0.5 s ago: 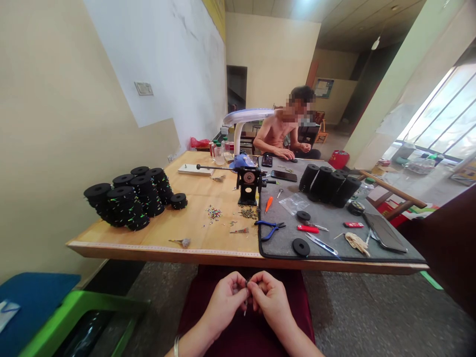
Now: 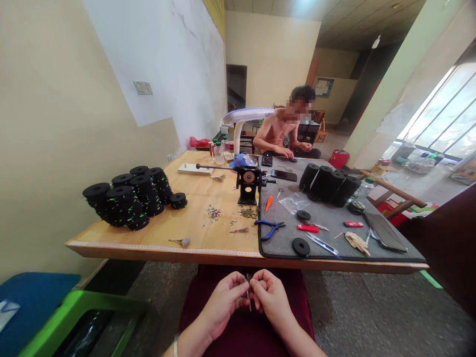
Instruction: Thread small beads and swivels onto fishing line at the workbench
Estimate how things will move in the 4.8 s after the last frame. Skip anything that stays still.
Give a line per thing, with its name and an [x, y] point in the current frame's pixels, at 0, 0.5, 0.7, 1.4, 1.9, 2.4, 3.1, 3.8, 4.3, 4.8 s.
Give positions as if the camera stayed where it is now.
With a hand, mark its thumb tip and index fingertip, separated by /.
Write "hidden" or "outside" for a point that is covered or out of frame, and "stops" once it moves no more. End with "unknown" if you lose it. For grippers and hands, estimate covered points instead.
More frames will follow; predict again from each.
wire threader bundle with pale stem: [248, 292] [247, 293] [247, 293] [245, 295] [242, 295] [242, 294] [242, 288] [246, 295] [243, 297] [237, 283]
right hand: [249, 276]/[254, 285] [250, 276]/[252, 284] [250, 276]/[252, 283] [248, 279]/[252, 288] [246, 283]/[251, 295] [245, 285]/[250, 296] [248, 280]/[251, 286] [254, 275]/[258, 282] [254, 277]/[257, 283] [248, 285]/[252, 292]

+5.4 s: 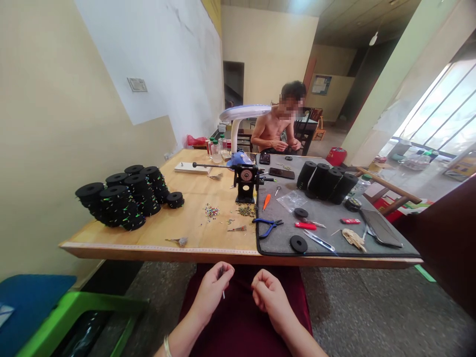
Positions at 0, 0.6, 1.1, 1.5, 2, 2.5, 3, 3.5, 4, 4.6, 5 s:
wire threader bundle with pale stem: [222, 284] [224, 280] [229, 277] [227, 267] hidden hidden hidden [212, 234] stops
thin fishing line with small beads: [244, 279] [245, 282] [242, 272] [244, 273] hidden hidden hidden [240, 291] stops
left hand: [235, 268]/[234, 273] [244, 269]/[241, 277] [243, 271]/[243, 279] [237, 263]/[237, 269] [218, 233]/[222, 226] [241, 212]/[239, 209] [237, 229]/[238, 232] [240, 283]/[235, 284] stops
right hand: [254, 283]/[255, 286] [247, 280]/[248, 289] [243, 274]/[242, 272] [245, 275]/[251, 282] [255, 266]/[256, 273] [252, 269]/[253, 275] [255, 275]/[256, 283] [237, 292]/[243, 298] [237, 293]/[243, 297] [237, 288]/[243, 295] [236, 288]/[243, 296]

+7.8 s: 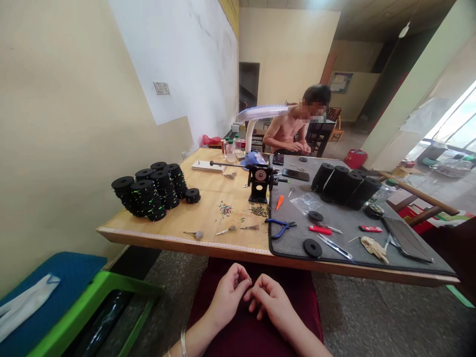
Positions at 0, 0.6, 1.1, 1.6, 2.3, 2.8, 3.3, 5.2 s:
thin fishing line with small beads: [252, 286] [252, 286] [252, 286] [252, 287] [252, 284] [252, 285] [256, 271] [255, 281]
left hand: [249, 280]/[247, 281] [250, 280]/[248, 281] [250, 280]/[248, 281] [251, 281]/[249, 282] [249, 285]/[254, 284] [253, 280]/[251, 288] [248, 262]/[243, 269] [240, 279]/[235, 291]
right hand: [250, 286]/[256, 292] [250, 285]/[255, 292] [249, 285]/[255, 293] [250, 284]/[256, 293] [251, 283]/[255, 292] [254, 290]/[254, 297] [270, 277]/[267, 282] [282, 302]/[272, 284]

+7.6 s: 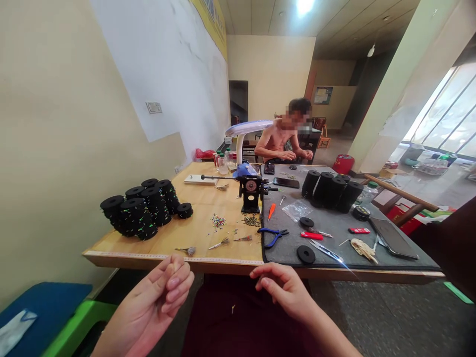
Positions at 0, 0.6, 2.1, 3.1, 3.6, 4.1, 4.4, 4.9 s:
thin fishing line with small beads: [233, 308] [251, 288] [304, 255] [300, 274] [304, 265] [295, 275] [282, 279] [273, 304]
left hand: [180, 267]/[169, 278] [177, 275]/[171, 282] [300, 255]/[293, 262] [282, 279]/[282, 294] [293, 286]/[293, 268] [277, 283]/[271, 294] [258, 283]/[252, 295] [274, 307]/[269, 324]
right hand: [259, 279]/[252, 273] [280, 266]/[289, 278] [314, 251]/[319, 264] [315, 257]/[319, 270] [306, 263]/[310, 275] [313, 261]/[319, 274] [313, 267]/[311, 272] [275, 316]/[269, 304]

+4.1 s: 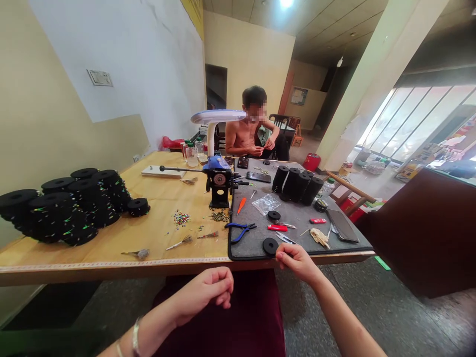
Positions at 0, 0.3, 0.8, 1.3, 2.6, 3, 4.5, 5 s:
thin fishing line with small beads: [257, 268] [243, 274] [232, 299] [239, 309] [225, 296] [238, 303] hidden hidden
left hand: [237, 278]/[230, 291] [217, 281]/[211, 294] [233, 302]/[227, 321] [212, 300]/[204, 317] [204, 280]/[199, 295] [237, 298]/[235, 303] [240, 269]/[238, 267] [241, 263]/[240, 257]
right hand: [275, 252]/[279, 264] [275, 258]/[273, 263] [233, 311]/[229, 300] [267, 296]/[267, 302] [247, 301]/[249, 312] [244, 305]/[243, 315] [256, 305]/[259, 315] [258, 306]/[262, 318]

